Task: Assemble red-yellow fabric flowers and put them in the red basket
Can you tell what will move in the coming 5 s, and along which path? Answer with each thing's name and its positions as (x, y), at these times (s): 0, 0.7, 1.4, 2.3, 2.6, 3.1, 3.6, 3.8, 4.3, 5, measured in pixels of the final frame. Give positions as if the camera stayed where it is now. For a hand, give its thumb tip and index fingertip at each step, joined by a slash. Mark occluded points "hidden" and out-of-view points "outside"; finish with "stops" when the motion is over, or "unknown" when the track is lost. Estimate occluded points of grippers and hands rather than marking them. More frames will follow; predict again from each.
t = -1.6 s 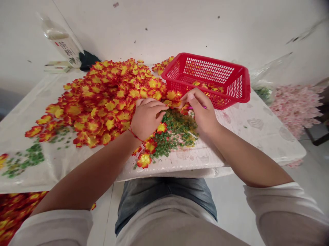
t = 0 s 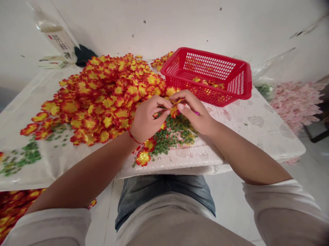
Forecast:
pink-handled needle tool: (196, 113) (197, 104) (199, 105) (202, 109) (201, 109) (202, 110) (200, 109) (200, 108) (195, 106) hidden
red-yellow fabric flower: (175, 109) (186, 104) (186, 105) (184, 111) (184, 112) (183, 112) (181, 112) (182, 111) (177, 109) (174, 106)
left hand: (169, 112)/(169, 109) (161, 115)/(165, 114) (162, 115)/(165, 115) (162, 107)/(163, 110) (165, 108)/(165, 110) (165, 108)/(165, 111) (169, 110)/(170, 111) (172, 111)/(171, 108) (168, 106)/(164, 109) (167, 105)/(163, 110)
right hand: (178, 106)/(171, 103) (190, 89)/(186, 97) (189, 90)/(186, 100) (185, 98)/(182, 105) (184, 99)/(180, 106) (183, 99)/(180, 106) (183, 99)/(181, 106) (184, 98)/(183, 104) (177, 104)/(181, 101) (177, 103)/(181, 107)

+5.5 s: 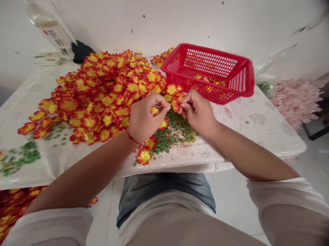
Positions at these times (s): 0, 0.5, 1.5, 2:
pink-handled needle tool: hidden (187, 103) (181, 105) (182, 107)
left hand: (166, 107)/(165, 107) (166, 100)/(165, 102) (166, 103)/(168, 104) (166, 106)/(169, 109)
right hand: (179, 102)/(182, 108) (179, 103)/(180, 106) (174, 105)/(179, 107) (173, 107)/(179, 110)

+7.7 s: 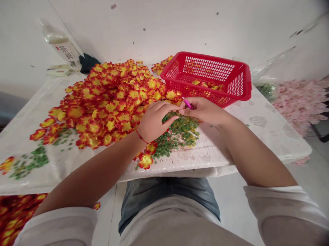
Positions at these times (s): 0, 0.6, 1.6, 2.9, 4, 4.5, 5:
pink-handled needle tool: (188, 104) (194, 99) (190, 97) (180, 108) (194, 98) (194, 99) (192, 99)
left hand: (176, 116)/(179, 111) (174, 113)/(172, 113) (167, 108)/(168, 108) (171, 114)/(171, 113) (168, 112)/(163, 112) stops
right hand: (176, 114)/(182, 115) (185, 89)/(182, 105) (183, 99)/(191, 108) (175, 112)/(180, 114) (187, 94)/(188, 100) (185, 97)/(185, 102) (183, 99)/(183, 103)

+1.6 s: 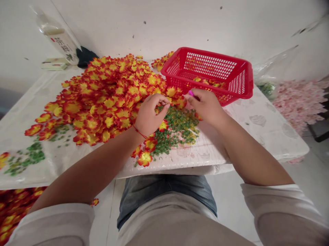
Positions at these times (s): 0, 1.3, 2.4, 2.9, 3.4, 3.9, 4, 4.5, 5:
pink-handled needle tool: (191, 94) (180, 105) (196, 94) (195, 96) (193, 96) (194, 95) (195, 95) (191, 98) (185, 107)
left hand: (167, 105)/(168, 105) (171, 111)/(171, 110) (168, 109)/(163, 109) (168, 108)/(161, 110) (168, 108)/(163, 110) (168, 107)/(163, 110) (168, 107)/(163, 110) (171, 109)/(168, 108) (171, 108)/(167, 105)
right hand: (183, 96)/(192, 106) (175, 109)/(180, 111) (188, 90)/(189, 96) (186, 93)/(186, 98) (184, 96)/(184, 99) (186, 94)/(185, 99) (185, 94)/(185, 100) (181, 99)/(182, 103) (172, 112)/(177, 105)

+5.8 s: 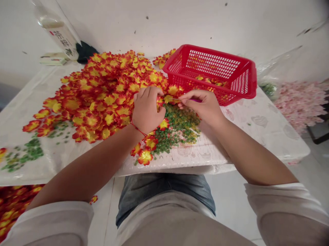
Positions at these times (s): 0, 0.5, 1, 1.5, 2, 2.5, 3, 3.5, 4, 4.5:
pink-handled needle tool: (191, 100) (192, 101) (193, 101) (190, 103) (189, 103) (190, 104) (188, 108) (198, 93) hidden hidden
red-yellow fabric flower: hidden hidden (160, 107) (166, 101) (168, 103) (174, 103) (176, 102) (185, 94) (185, 101) (182, 105)
red-yellow fabric petal layer: hidden hidden hidden (165, 113) (165, 113) (165, 113) (165, 113) (167, 107) (169, 101) (167, 102)
left hand: (161, 107)/(163, 98) (159, 105)/(162, 99) (161, 98)/(161, 94) (164, 98)/(158, 91) (164, 100)/(161, 94) (172, 107)/(169, 97) (172, 108)/(170, 100) (171, 118)/(176, 110) (167, 103)/(168, 100) (167, 101)/(164, 95)
right hand: (179, 101)/(179, 99) (179, 103)/(179, 101) (181, 102)/(179, 101) (179, 105)/(177, 103) (180, 105)/(177, 104) (178, 104)/(178, 105) (177, 106)/(174, 100) (189, 93)/(189, 85) (190, 96)/(188, 93) (183, 102)/(183, 101)

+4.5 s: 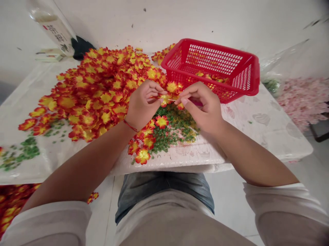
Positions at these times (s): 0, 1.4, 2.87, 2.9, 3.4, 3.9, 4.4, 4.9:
red-yellow fabric flower: (180, 103) (176, 101) (178, 108) (179, 107) (185, 103) (187, 102) (187, 103) (188, 104)
red-yellow fabric petal layer: (164, 100) (174, 101) (177, 108) (178, 108) (185, 104) (186, 102) (187, 104) (187, 105)
left hand: (165, 99)/(161, 93) (170, 102)/(168, 101) (172, 108)/(174, 109) (171, 108)/(173, 109) (171, 116)/(171, 119) (170, 113)/(174, 109) (170, 108)/(170, 110) (174, 107)/(170, 105)
right hand: (181, 100)/(181, 98) (178, 104)/(187, 96) (181, 95)/(181, 97) (183, 93)/(182, 96) (190, 86)/(190, 92) (190, 86)/(194, 88) stops

